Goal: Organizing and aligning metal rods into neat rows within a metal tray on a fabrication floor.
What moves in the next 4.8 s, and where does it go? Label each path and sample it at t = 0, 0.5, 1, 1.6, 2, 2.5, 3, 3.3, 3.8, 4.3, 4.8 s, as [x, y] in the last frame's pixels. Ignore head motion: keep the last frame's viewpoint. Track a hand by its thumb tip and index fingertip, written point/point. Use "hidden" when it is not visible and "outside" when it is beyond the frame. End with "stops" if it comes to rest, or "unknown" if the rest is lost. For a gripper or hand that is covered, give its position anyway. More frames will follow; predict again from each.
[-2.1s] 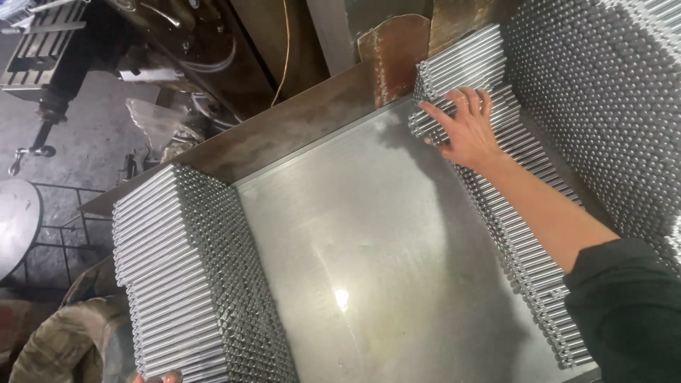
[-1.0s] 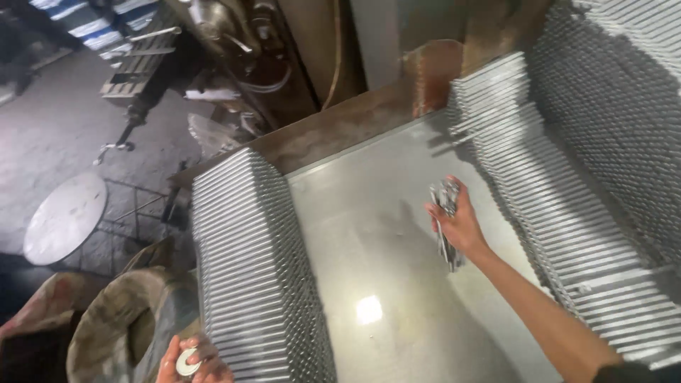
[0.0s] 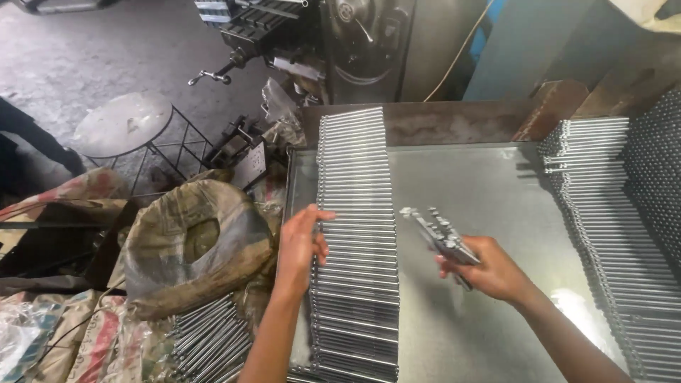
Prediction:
small metal ring gauge: [316, 233] hidden hidden [287, 220] [285, 220] [282, 220] [279, 219] [289, 225] [295, 226] hidden hidden
bundle of steel rods: [443, 243] [348, 234] [340, 228] [328, 231] [347, 214] [337, 228] [344, 211] [328, 232] [337, 227] [337, 228] [332, 241]
left hand: [313, 207]/[331, 218] [314, 208]/[325, 231] [300, 190]/[313, 214] [248, 201]/[303, 221] [272, 181]/[293, 198] [291, 190]/[308, 215] [265, 192]/[287, 206] [283, 192]/[296, 221] [286, 195]/[301, 219] [292, 189]/[310, 212] [299, 197]/[314, 227]
right hand: [439, 267]/[444, 269] [355, 255]/[353, 250] [345, 247]/[344, 233] [318, 243]/[322, 246] [363, 224]/[341, 204] [354, 247]/[342, 222] [345, 227]/[336, 212] [324, 252]/[335, 265] [329, 246]/[330, 250] [364, 247]/[344, 226] [348, 258]/[343, 254]

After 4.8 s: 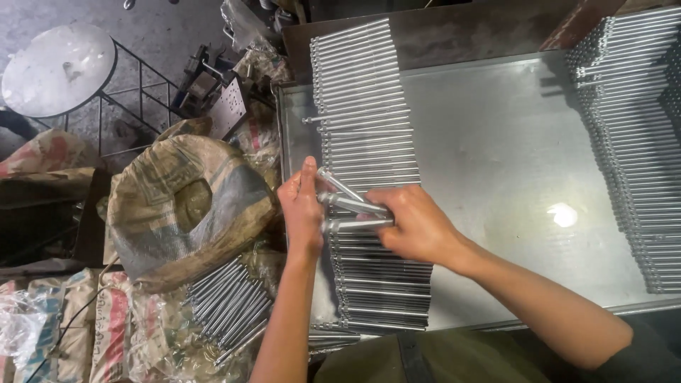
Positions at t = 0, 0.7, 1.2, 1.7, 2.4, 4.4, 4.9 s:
bundle of steel rods: [356, 207] [356, 196] [366, 179] [368, 183] hidden hidden hidden
bundle of steel rods: hidden hidden hidden hidden hidden [622, 73] [599, 80]
left hand: [309, 159]/[333, 194] [309, 152]/[331, 180] [292, 146]/[322, 162] [293, 151]/[323, 173] [294, 141]/[287, 135] unknown
right hand: [378, 226]/[371, 222] [370, 208]/[368, 209] [391, 179]/[371, 168] [388, 184]/[375, 170] [381, 178]/[363, 155] [628, 66]/[658, 55] [577, 105]/[593, 69]

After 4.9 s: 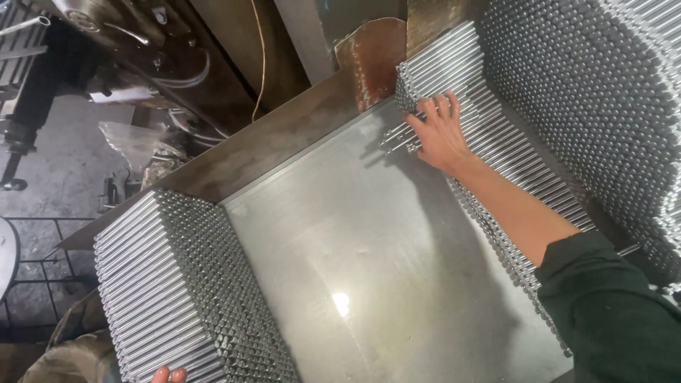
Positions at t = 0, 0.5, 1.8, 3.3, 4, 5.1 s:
bundle of steel rods: [428, 123] [391, 189] outside outside outside outside
right hand: [421, 154]/[411, 122] [374, 174]/[384, 153] outside outside outside outside

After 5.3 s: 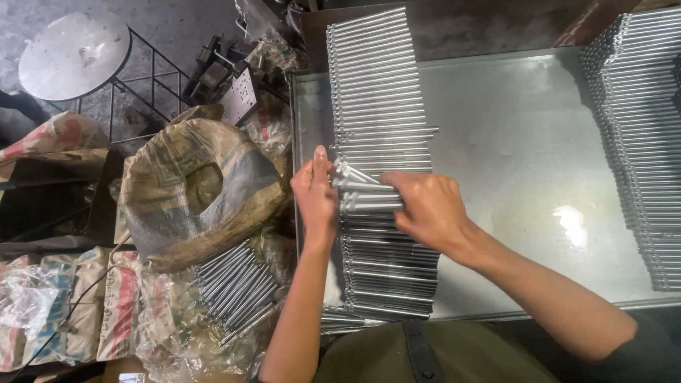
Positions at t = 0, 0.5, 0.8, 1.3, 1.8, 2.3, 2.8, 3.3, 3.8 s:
bundle of steel rods: [370, 191] [372, 189] [368, 195] [377, 188] [376, 193] [371, 204] [366, 205] stops
left hand: [322, 149]/[337, 176] [325, 148]/[338, 175] [319, 150]/[345, 176] [322, 156]/[339, 183] [318, 160]/[339, 185] [332, 165]/[350, 193] [318, 162]/[342, 185] [327, 170]/[351, 194] [315, 161]/[333, 191]
right hand: [392, 215]/[383, 194] [384, 212]/[376, 188] [394, 214]/[377, 186] [379, 212]/[380, 218] [377, 214]/[378, 207] [385, 228]/[379, 219] [390, 214]/[370, 200] [375, 217]/[377, 234] [378, 209]/[365, 202]

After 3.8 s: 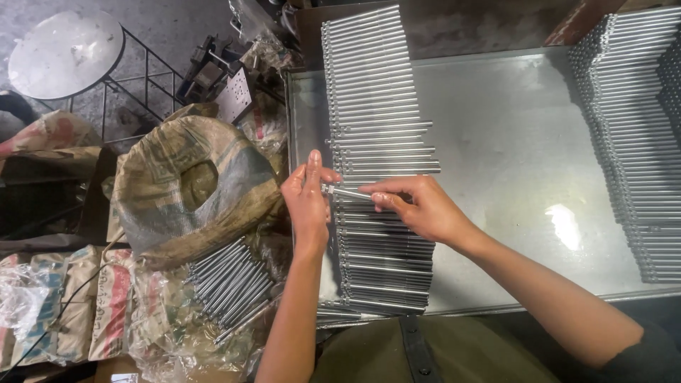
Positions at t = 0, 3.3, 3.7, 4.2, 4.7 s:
small metal ring gauge: hidden [291, 248] [293, 234] [347, 215] hidden
bundle of steel rods: hidden [565, 107] [557, 114] [416, 218] [368, 227]
left hand: [312, 153]/[330, 182] [278, 231]/[288, 227] [270, 224]/[294, 221] [328, 179]/[356, 203] [317, 188]/[334, 218]
right hand: [374, 199]/[361, 192] [547, 97]/[560, 95] [538, 124]/[537, 129] [407, 249]/[412, 250] [367, 248]/[368, 250]

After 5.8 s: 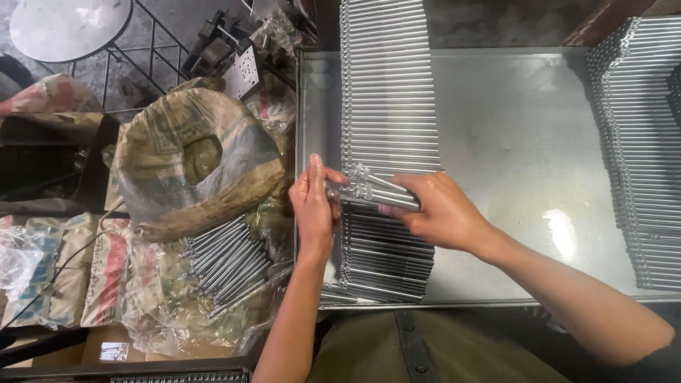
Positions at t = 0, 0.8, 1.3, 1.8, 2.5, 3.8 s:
bundle of steel rods: [381, 191] [383, 193] [368, 195] [363, 225] [360, 220] [363, 166]
left hand: [312, 156]/[340, 182] [329, 157]/[352, 186] [285, 166]/[314, 180] [315, 176]/[340, 203] [325, 190]/[344, 218] [323, 126]/[344, 156]
right hand: [389, 211]/[388, 200] [379, 217]/[373, 217] [407, 201]/[375, 175] [386, 238]/[368, 217] [369, 237]/[363, 234] [380, 176]/[368, 172]

